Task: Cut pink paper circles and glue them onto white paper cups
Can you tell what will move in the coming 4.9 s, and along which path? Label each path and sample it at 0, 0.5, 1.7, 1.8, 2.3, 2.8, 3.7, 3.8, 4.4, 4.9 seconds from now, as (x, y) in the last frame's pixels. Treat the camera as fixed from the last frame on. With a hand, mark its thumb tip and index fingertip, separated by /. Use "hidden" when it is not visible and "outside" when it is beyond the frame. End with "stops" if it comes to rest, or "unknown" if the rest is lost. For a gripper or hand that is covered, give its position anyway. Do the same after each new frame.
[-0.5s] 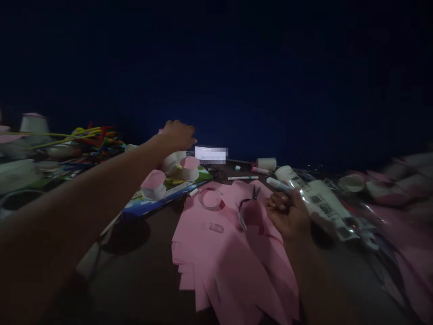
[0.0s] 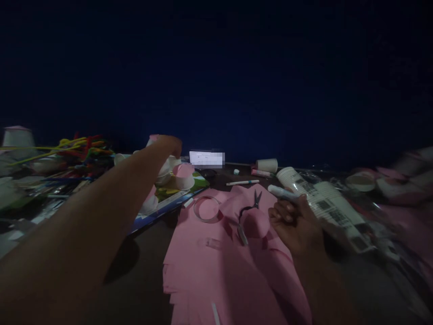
white and blue glue tube: (283, 193) (304, 193) (302, 191) (288, 189) (270, 205) (247, 216) (273, 226) (275, 227) (284, 204) (296, 210)
white paper cup: hidden (224, 204) (232, 242) (232, 242) (232, 242) (232, 242) (246, 262) (248, 262) (241, 237) (245, 235)
pink paper circle: hidden hidden (251, 175) (238, 187) (217, 202) hidden hidden hidden (224, 208) (224, 208)
left hand: (197, 147)/(184, 147) (228, 191)/(237, 169) (240, 172)/(243, 169) (227, 184)/(228, 180) (205, 204)/(203, 204) (216, 224)/(219, 212) (232, 248)/(233, 210) (232, 252)/(234, 212) (240, 257)/(241, 233) (241, 256)/(239, 225)
right hand: (300, 194)/(294, 202) (322, 191)/(310, 200) (318, 191)/(308, 193) (308, 192)/(299, 189) (275, 205)/(272, 200) (242, 231)/(247, 211) (269, 247)/(274, 222) (271, 248)/(275, 223) (291, 219)/(286, 199) (301, 222)/(299, 209)

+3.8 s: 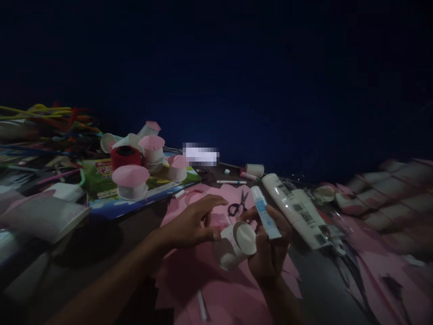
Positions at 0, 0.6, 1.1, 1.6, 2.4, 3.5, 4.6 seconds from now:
white and blue glue tube: (265, 214) (273, 198) (282, 203) (265, 201) (259, 201) (238, 213) (236, 215)
white paper cup: (237, 246) (228, 229) (233, 226) (221, 209) (221, 223) (225, 229) (224, 229)
left hand: (224, 237)/(227, 204) (228, 244)/(230, 224) (230, 243)/(231, 215) (220, 212)/(220, 194) (220, 236)/(224, 213) (225, 245)/(228, 225) (225, 245)/(227, 224)
right hand: (260, 232)/(266, 210) (278, 210)/(275, 193) (285, 213)/(284, 202) (278, 206)/(268, 197) (275, 202)/(261, 197) (237, 214)/(236, 208) (240, 215)/(234, 211)

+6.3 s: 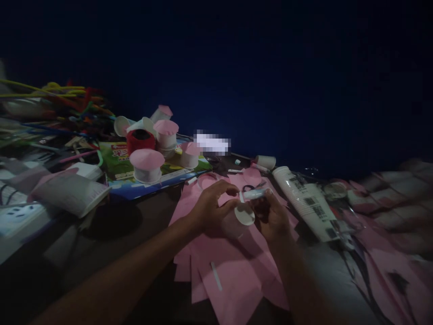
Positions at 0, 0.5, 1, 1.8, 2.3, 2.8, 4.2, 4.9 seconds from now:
left hand: (239, 200)/(239, 194) (237, 198)/(238, 197) (236, 197)/(236, 199) (230, 198)/(231, 202) (233, 195)/(233, 203) (228, 196)/(236, 195) (236, 202)/(242, 202) (233, 201)/(238, 206)

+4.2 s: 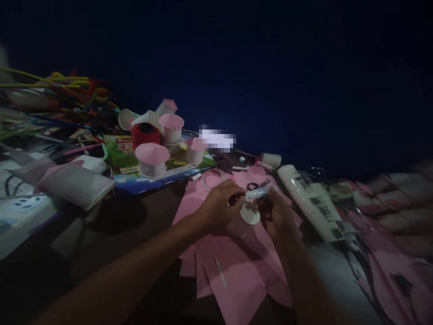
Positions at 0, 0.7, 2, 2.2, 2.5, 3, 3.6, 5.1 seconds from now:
white and blue glue tube: (257, 193) (256, 194) (265, 189) (265, 189) (258, 189) (256, 190) (257, 191) (260, 199)
left hand: (242, 199)/(248, 200) (239, 198)/(244, 203) (232, 196)/(238, 189) (237, 192)/(237, 192) (242, 191)/(240, 189) (238, 190)/(239, 193) (237, 192)/(235, 197) (249, 205)/(251, 204)
right hand: (270, 187)/(265, 196) (268, 187)/(265, 195) (278, 190)/(271, 185) (276, 191)/(271, 184) (267, 195)/(264, 186) (263, 194)/(260, 186) (265, 192)/(260, 188) (272, 185)/(270, 195)

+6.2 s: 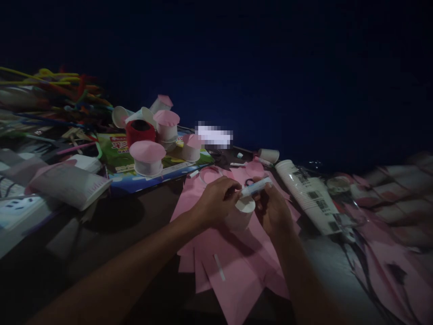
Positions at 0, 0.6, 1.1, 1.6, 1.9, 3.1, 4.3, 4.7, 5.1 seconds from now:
left hand: (240, 193)/(244, 192) (242, 198)/(250, 194) (243, 200)/(249, 200) (242, 201)/(245, 203) (242, 201)/(245, 204) (235, 193)/(238, 196) (236, 189)/(242, 189) (234, 192)/(237, 196) (231, 191)/(236, 194)
right hand: (266, 182)/(259, 181) (267, 185)/(263, 185) (266, 184)/(264, 187) (265, 184)/(265, 191) (265, 184)/(265, 190) (271, 187)/(264, 185) (263, 186)/(260, 184) (261, 189)/(258, 184) (261, 192)/(258, 187)

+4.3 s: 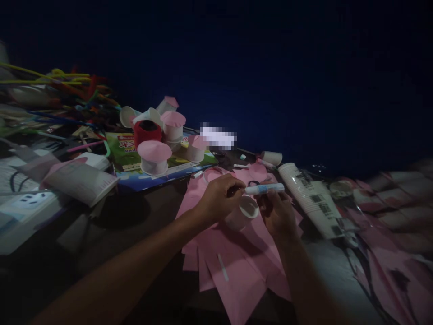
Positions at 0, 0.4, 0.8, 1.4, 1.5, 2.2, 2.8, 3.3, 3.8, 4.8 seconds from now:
white and blue glue tube: (265, 190) (265, 191) (263, 193) (268, 187) (267, 187) (262, 189) (282, 193) (278, 193) (278, 194) (261, 203)
left hand: (241, 190)/(247, 191) (238, 193)/(242, 197) (236, 192)/(241, 195) (239, 189)/(246, 189) (241, 190)/(248, 190) (241, 192)/(243, 194) (228, 185)/(228, 194) (234, 189)/(238, 185) (237, 225)/(246, 190) (248, 230)/(248, 211)
right hand: (268, 188)/(264, 186) (265, 190)/(263, 185) (266, 193)/(263, 188) (277, 188)/(270, 188) (276, 189)/(269, 189) (265, 189)/(261, 187) (293, 182)/(286, 191) (291, 184)/(284, 191) (289, 186)/(282, 190) (260, 202)/(254, 202)

